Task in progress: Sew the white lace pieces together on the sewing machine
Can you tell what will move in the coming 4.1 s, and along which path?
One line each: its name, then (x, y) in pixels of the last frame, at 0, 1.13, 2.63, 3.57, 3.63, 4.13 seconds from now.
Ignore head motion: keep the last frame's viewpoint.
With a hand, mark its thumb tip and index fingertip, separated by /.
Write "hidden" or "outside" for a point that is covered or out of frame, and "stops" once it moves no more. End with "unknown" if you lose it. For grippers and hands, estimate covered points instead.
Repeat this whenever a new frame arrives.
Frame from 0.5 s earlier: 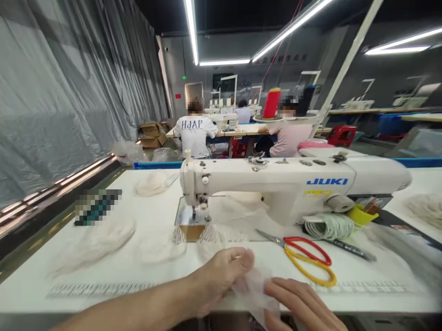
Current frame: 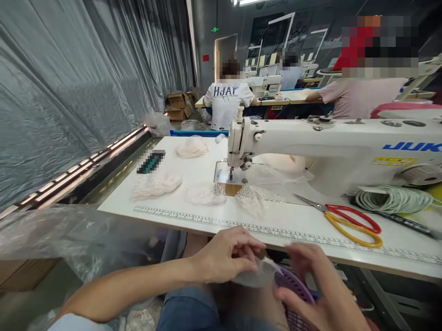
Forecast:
sheer white mesh piece: (257, 273) (200, 218) (269, 199) (269, 244) (265, 252) (244, 295)
left hand: (259, 266)/(268, 249) (205, 193)/(206, 199) (284, 176)/(273, 181) (268, 262)/(275, 231) (262, 268)/(271, 235) (248, 268)/(249, 269)
right hand: (273, 287)/(274, 252) (220, 203)/(230, 216) (284, 165)/(285, 164) (289, 238)/(268, 216) (280, 243)/(265, 233) (249, 262)/(249, 257)

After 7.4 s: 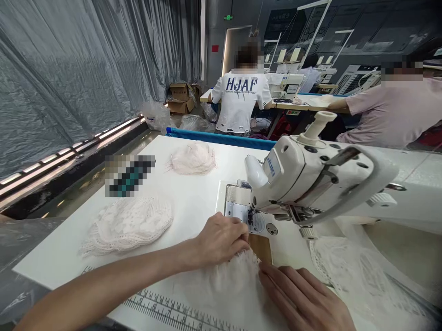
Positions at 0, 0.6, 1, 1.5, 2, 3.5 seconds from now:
sheer white mesh piece: (218, 290) (217, 288) (218, 291) (217, 287) (226, 273) (215, 205)
white lace piece: (238, 271) (237, 271) (237, 274) (236, 267) (239, 251) (237, 214)
left hand: (250, 243)/(243, 244) (256, 248)/(243, 242) (255, 252)/(244, 246) (246, 233)/(240, 231) (239, 236)/(239, 240) (249, 236)/(248, 238)
right hand: (280, 307)/(259, 279) (278, 314)/(257, 284) (276, 311)/(257, 286) (276, 311)/(255, 284) (261, 282)/(251, 264) (260, 267)/(253, 239)

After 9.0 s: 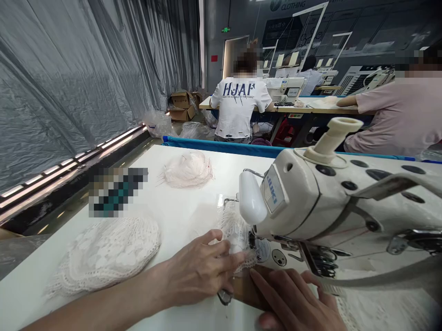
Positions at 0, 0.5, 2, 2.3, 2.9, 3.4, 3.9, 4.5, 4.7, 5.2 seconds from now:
sheer white mesh piece: (209, 222) (209, 220) (203, 248) (200, 247) (201, 248) (201, 248) (201, 247) (203, 237) (206, 234) (206, 228)
white lace piece: (236, 235) (236, 234) (248, 258) (250, 257) (247, 255) (247, 255) (247, 250) (237, 228) (237, 228) (236, 224)
left hand: (236, 281)/(233, 267) (240, 287)/(232, 265) (267, 299)/(251, 265) (266, 313)/(246, 285) (249, 286)/(242, 290) (268, 309)/(249, 285) (272, 319)/(253, 273) (269, 289)/(254, 259) (272, 307)/(254, 272) (262, 284)/(246, 263)

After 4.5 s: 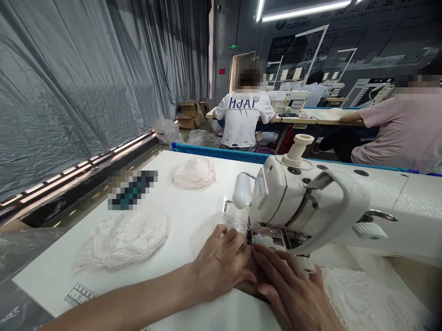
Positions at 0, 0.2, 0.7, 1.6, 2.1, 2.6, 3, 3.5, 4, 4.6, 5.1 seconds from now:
sheer white mesh piece: (205, 232) (208, 229) (208, 224) outside (227, 322) (233, 316) hidden hidden hidden hidden hidden
white lace piece: (236, 225) (235, 225) (235, 222) (248, 307) (246, 292) (245, 291) (245, 268) (250, 260) stops
left hand: (261, 279)/(250, 253) (264, 293)/(249, 264) (256, 274)/(243, 256) (242, 302)/(240, 259) (244, 267)/(244, 266) (241, 277)/(248, 275) (244, 248)/(237, 250) (251, 297)/(250, 281) (250, 291)/(240, 290) (237, 267)/(244, 280) (241, 279)/(243, 291)
right hand: (257, 281)/(253, 252) (257, 285)/(253, 255) (258, 286)/(254, 257) (261, 291)/(262, 302) (271, 296)/(262, 284) (253, 304)/(250, 271) (262, 278)/(254, 250) (264, 292)/(257, 295) (252, 328)/(253, 286) (277, 298)/(257, 297) (274, 301)/(254, 303)

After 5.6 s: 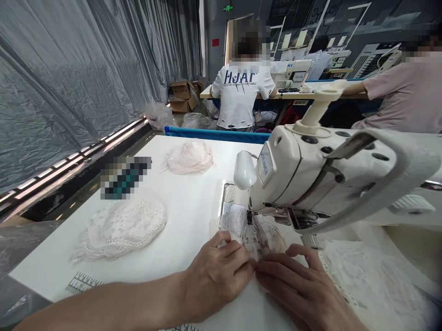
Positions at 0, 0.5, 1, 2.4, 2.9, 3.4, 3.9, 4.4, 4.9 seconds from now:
white lace piece: (251, 237) (245, 222) (241, 211) (241, 210) (236, 204) (214, 238) outside outside hidden
left hand: (244, 261)/(250, 267) (246, 246)/(249, 251) (247, 231)/(250, 231) (240, 237)/(243, 242) (245, 234)/(239, 220) (222, 274)/(213, 250) outside outside unknown
right hand: (278, 278)/(258, 281) (263, 266)/(257, 237) (264, 246)/(258, 226) (265, 264)/(258, 238) (266, 257)/(260, 232) (248, 303)/(247, 278) outside outside unknown

